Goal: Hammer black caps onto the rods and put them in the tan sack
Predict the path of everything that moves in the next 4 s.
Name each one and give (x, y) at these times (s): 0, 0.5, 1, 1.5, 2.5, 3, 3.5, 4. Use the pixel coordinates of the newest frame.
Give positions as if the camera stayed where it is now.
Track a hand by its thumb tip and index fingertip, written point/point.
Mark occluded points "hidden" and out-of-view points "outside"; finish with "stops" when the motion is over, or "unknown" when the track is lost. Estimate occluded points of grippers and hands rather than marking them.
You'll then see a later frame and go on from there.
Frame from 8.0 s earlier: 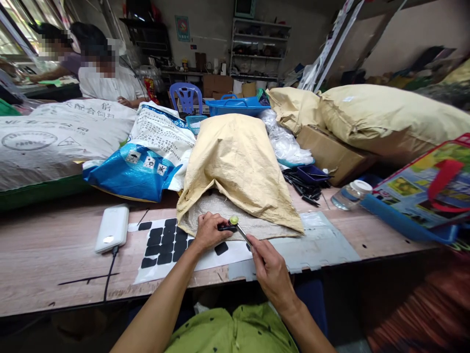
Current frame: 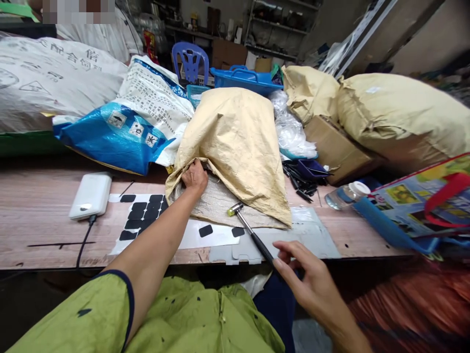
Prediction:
small hammer with yellow face and black handle: (254, 235) (255, 237) (252, 245) (241, 241) (257, 236) stops
left hand: (205, 172)/(199, 165) (211, 215)/(215, 208) (221, 217)/(221, 213) (221, 218)/(222, 213) (220, 217)/(222, 213) (221, 218)/(224, 214) (221, 219)/(224, 218) (219, 218)/(224, 218)
right hand: (273, 254)/(271, 243) (262, 248)/(261, 244) (255, 258)/(251, 241) (246, 252)/(242, 233) (261, 244)/(258, 229) (225, 224)/(227, 214) (220, 220)/(224, 224) (218, 221)/(224, 225)

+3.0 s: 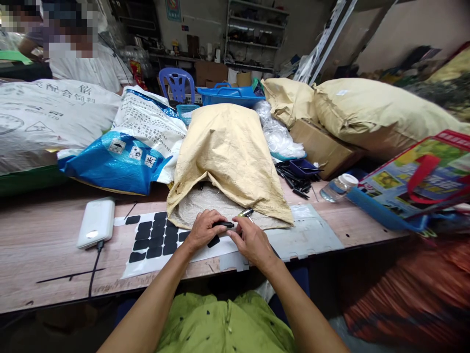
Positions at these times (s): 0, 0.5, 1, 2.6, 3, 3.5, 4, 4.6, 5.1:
small hammer with yellow face and black handle: (265, 238) (265, 238) (265, 238) (265, 238) (265, 238) (265, 238) (265, 238) (263, 236) (253, 239)
black capped rod: hidden hidden hidden hidden hidden hidden (215, 214) (224, 222) (223, 223)
left hand: (225, 226)/(228, 222) (225, 227)/(229, 227) (223, 227)/(228, 226) (235, 301)/(237, 294) (215, 200)/(213, 203) (206, 186)/(201, 187) (215, 218)/(213, 214) (226, 224)/(226, 220) (227, 225)/(227, 220)
right hand: (230, 231)/(231, 222) (225, 229)/(229, 232) (224, 230)/(229, 233) (233, 229)/(231, 235) (233, 227)/(234, 237) (232, 227)/(235, 237) (237, 230)/(235, 235) (263, 236)/(261, 236) (256, 242)/(250, 232)

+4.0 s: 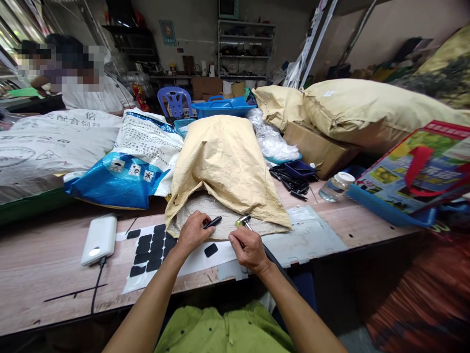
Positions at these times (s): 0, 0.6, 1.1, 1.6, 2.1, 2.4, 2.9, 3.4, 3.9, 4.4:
small hammer with yellow face and black handle: (262, 244) (261, 242) (249, 246) (245, 244) (255, 238) (258, 239) (259, 240) (260, 240) (260, 240) (263, 243)
black capped rod: (213, 223) (222, 230) (222, 231) (222, 230) (221, 230) (221, 225) (219, 226) (218, 227) (218, 227) (239, 279)
left hand: (213, 227)/(211, 223) (225, 232)/(224, 227) (225, 233)/(225, 228) (225, 233)/(225, 228) (224, 233)/(224, 229) (218, 224)/(220, 230) (215, 222)/(217, 234) (214, 222)/(218, 235) (213, 221)/(218, 236) (234, 272)/(225, 289)
right hand: (232, 237)/(232, 243) (261, 242)/(259, 242) (252, 248)/(247, 238) (247, 249)/(239, 235) (256, 241)/(250, 230) (262, 241)/(256, 231) (261, 242)/(256, 231) (260, 242)/(256, 231) (260, 242)/(257, 232) (246, 284)/(238, 266)

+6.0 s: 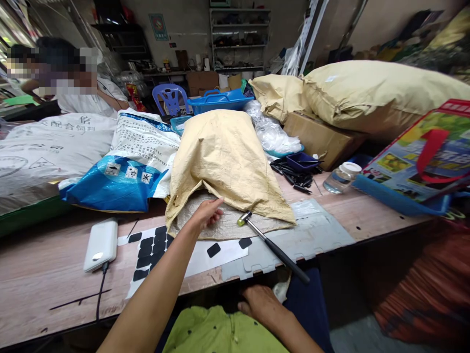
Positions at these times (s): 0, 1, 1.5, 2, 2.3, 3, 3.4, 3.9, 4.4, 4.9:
small hammer with yellow face and black handle: (266, 239) (264, 242) (262, 240) (265, 239) (267, 241) (264, 254) (253, 263) (245, 263) (261, 248) (263, 250)
black capped rod: hidden hidden hidden (213, 237) (213, 238) (227, 241) (226, 240) (225, 240) (227, 240) (230, 244)
bunch of black rods: hidden hidden (231, 213) (210, 211) stops
right hand: (245, 307)/(241, 301) (265, 244)/(264, 231) (265, 244)/(263, 233) (265, 243)/(263, 233) (264, 242)/(264, 233) (266, 260)/(260, 248) (258, 269)/(250, 254) (251, 267)/(242, 254) (261, 252)/(256, 240) (230, 248)/(234, 247)

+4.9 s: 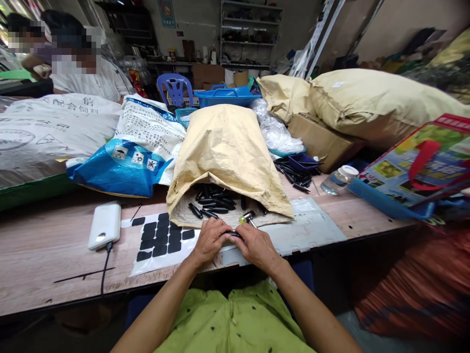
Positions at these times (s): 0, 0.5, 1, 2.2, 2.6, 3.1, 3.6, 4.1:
black capped rod: (232, 233) (231, 234) (231, 234) (231, 238) (231, 239) (229, 257) hidden hidden
left hand: (231, 234)/(234, 232) (229, 232)/(232, 234) (228, 229)/(227, 240) (230, 231)/(222, 245) (229, 232)/(222, 245) (227, 254)/(228, 262) (231, 284)/(231, 287) (230, 271)/(232, 275)
right hand: (232, 237)/(235, 236) (229, 235)/(233, 241) (227, 238)/(234, 240) (229, 240)/(236, 246) (227, 246)/(232, 241) (242, 237)/(235, 238) (238, 238)/(235, 240) (236, 239)/(234, 241)

